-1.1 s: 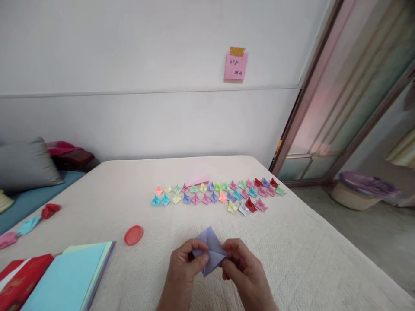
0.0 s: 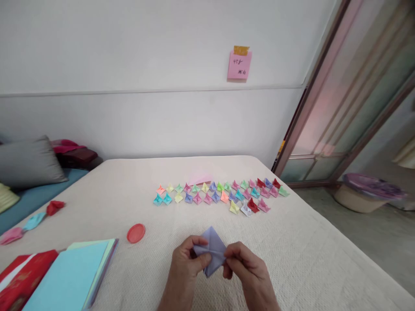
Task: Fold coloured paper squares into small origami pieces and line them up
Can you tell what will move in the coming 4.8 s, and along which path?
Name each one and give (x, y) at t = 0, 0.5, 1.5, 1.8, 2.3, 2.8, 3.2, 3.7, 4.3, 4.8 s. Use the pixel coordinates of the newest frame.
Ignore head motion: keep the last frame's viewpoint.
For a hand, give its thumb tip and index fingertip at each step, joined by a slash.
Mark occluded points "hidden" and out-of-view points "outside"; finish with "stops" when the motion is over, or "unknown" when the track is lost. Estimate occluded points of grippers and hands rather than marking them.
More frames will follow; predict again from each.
lavender folded origami paper: (211, 251) (216, 250) (220, 252) (221, 252) (221, 254) (221, 258) (222, 257) (220, 259) (217, 258) (212, 255)
left hand: (211, 255)/(206, 244) (217, 257)/(210, 238) (216, 260)/(219, 261) (217, 261)/(217, 256) (219, 259)/(207, 234) (219, 264)/(209, 235) (218, 256)/(212, 258) (210, 245)/(207, 263) (215, 251)/(212, 261) (215, 252)/(211, 256)
right hand: (226, 256)/(226, 260) (222, 259)/(223, 253) (220, 259)/(229, 268) (221, 259)/(228, 267) (219, 257)/(219, 260) (218, 259)/(215, 258) (218, 256)/(217, 259) (216, 257)/(214, 261) (216, 256)/(215, 263) (219, 251)/(223, 267)

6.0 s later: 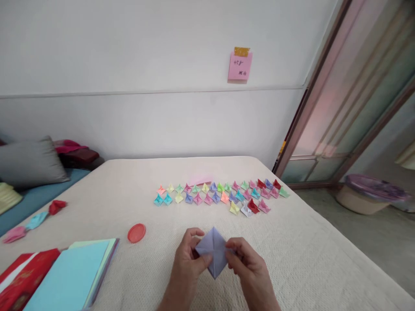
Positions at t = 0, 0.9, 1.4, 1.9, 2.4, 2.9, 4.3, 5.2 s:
lavender folded origami paper: (214, 251) (214, 247) (212, 253) (214, 257) (212, 259) (211, 267) (216, 256) (216, 248)
left hand: (213, 255)/(207, 239) (209, 255)/(213, 247) (212, 251)/(211, 257) (207, 253)/(201, 259) (214, 259)/(211, 265) (209, 250)/(205, 260) (214, 253)/(211, 264) (214, 254)/(211, 264)
right hand: (226, 251)/(226, 250) (225, 253)/(219, 246) (225, 251)/(223, 257) (225, 253)/(226, 263) (219, 260)/(214, 261) (219, 262)/(219, 276) (221, 252)/(226, 264) (225, 250)/(225, 256)

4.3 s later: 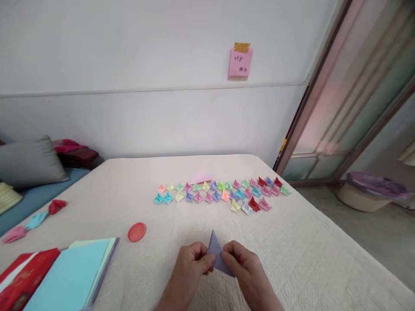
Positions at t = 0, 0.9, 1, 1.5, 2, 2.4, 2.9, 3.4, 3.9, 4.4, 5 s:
lavender folded origami paper: (217, 255) (217, 247) (216, 246) (218, 245) (218, 245) (221, 254) (218, 260) (219, 259) (218, 254) (214, 263) (218, 255)
left hand: (215, 252)/(212, 263) (215, 253)/(212, 263) (214, 253)/(212, 261) (213, 250)/(212, 258) (215, 250)/(213, 260) (217, 250)/(217, 255) (214, 252)/(213, 258) (210, 250)/(210, 239) (214, 255)/(209, 237) (212, 248)/(209, 259) (218, 249)/(217, 262)
right hand: (223, 251)/(227, 263) (226, 249)/(226, 254) (226, 251)/(225, 253) (227, 251)/(228, 254) (223, 252)/(224, 256) (223, 248)/(224, 263) (221, 253)/(226, 268) (225, 247)/(230, 262) (221, 252)/(225, 249) (218, 258)/(223, 267) (224, 250)/(231, 263)

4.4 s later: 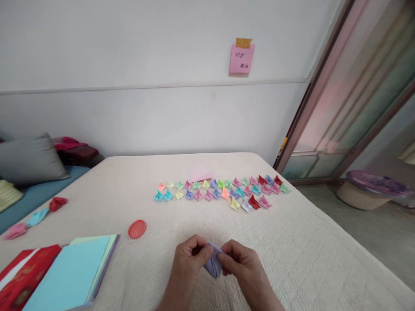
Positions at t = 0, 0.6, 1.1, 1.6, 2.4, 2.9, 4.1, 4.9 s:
lavender folded origami paper: (214, 260) (218, 252) (218, 246) (218, 250) (217, 252) (218, 247) (215, 247) (214, 249)
left hand: (212, 245)/(209, 255) (217, 246)/(217, 259) (212, 244)/(212, 238) (215, 249)/(214, 242) (212, 252)/(213, 251) (212, 255)/(213, 255) (214, 248)/(211, 257) (218, 251)/(218, 259)
right hand: (218, 254)/(223, 263) (224, 247)/(231, 259) (223, 256)/(223, 239) (223, 257)/(229, 250) (221, 251)/(225, 254) (227, 252)/(227, 257) (220, 246)/(224, 262) (220, 249)/(227, 264)

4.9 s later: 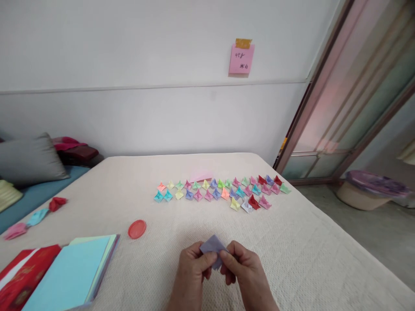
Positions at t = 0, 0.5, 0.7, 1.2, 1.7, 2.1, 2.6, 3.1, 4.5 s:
lavender folded origami paper: (214, 249) (214, 240) (218, 249) (221, 248) (217, 258) (221, 259) (218, 256) (219, 257) (224, 260)
left hand: (218, 251)/(217, 259) (212, 243)/(208, 237) (213, 246)/(212, 235) (214, 244)/(217, 248) (215, 255)/(214, 250) (213, 260)/(217, 268) (220, 257)/(218, 258) (223, 261)/(223, 262) (218, 253)/(225, 261)
right hand: (219, 249)/(227, 264) (227, 239)/(224, 256) (226, 246)/(224, 230) (223, 251)/(221, 244) (220, 255)/(220, 257) (230, 262)/(229, 264) (226, 265)/(227, 252) (225, 257)/(229, 262) (231, 249)/(233, 260)

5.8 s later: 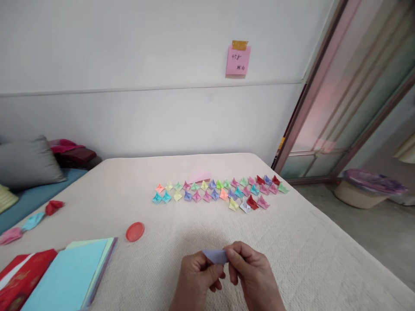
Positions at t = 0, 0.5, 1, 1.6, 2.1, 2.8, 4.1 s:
lavender folded origami paper: (217, 257) (216, 257) (223, 253) (220, 266) (216, 257) (215, 265) (215, 255)
left hand: (224, 263)/(225, 271) (218, 259)/(219, 271) (212, 248)/(217, 263) (218, 256)/(218, 266) (219, 263)/(216, 268) (214, 251)/(216, 260) (214, 258)/(214, 257)
right hand: (228, 246)/(226, 259) (224, 260)/(222, 259) (223, 255)/(223, 267) (221, 260)/(225, 268) (219, 260)/(222, 270) (217, 259)/(222, 257) (216, 259)/(220, 259)

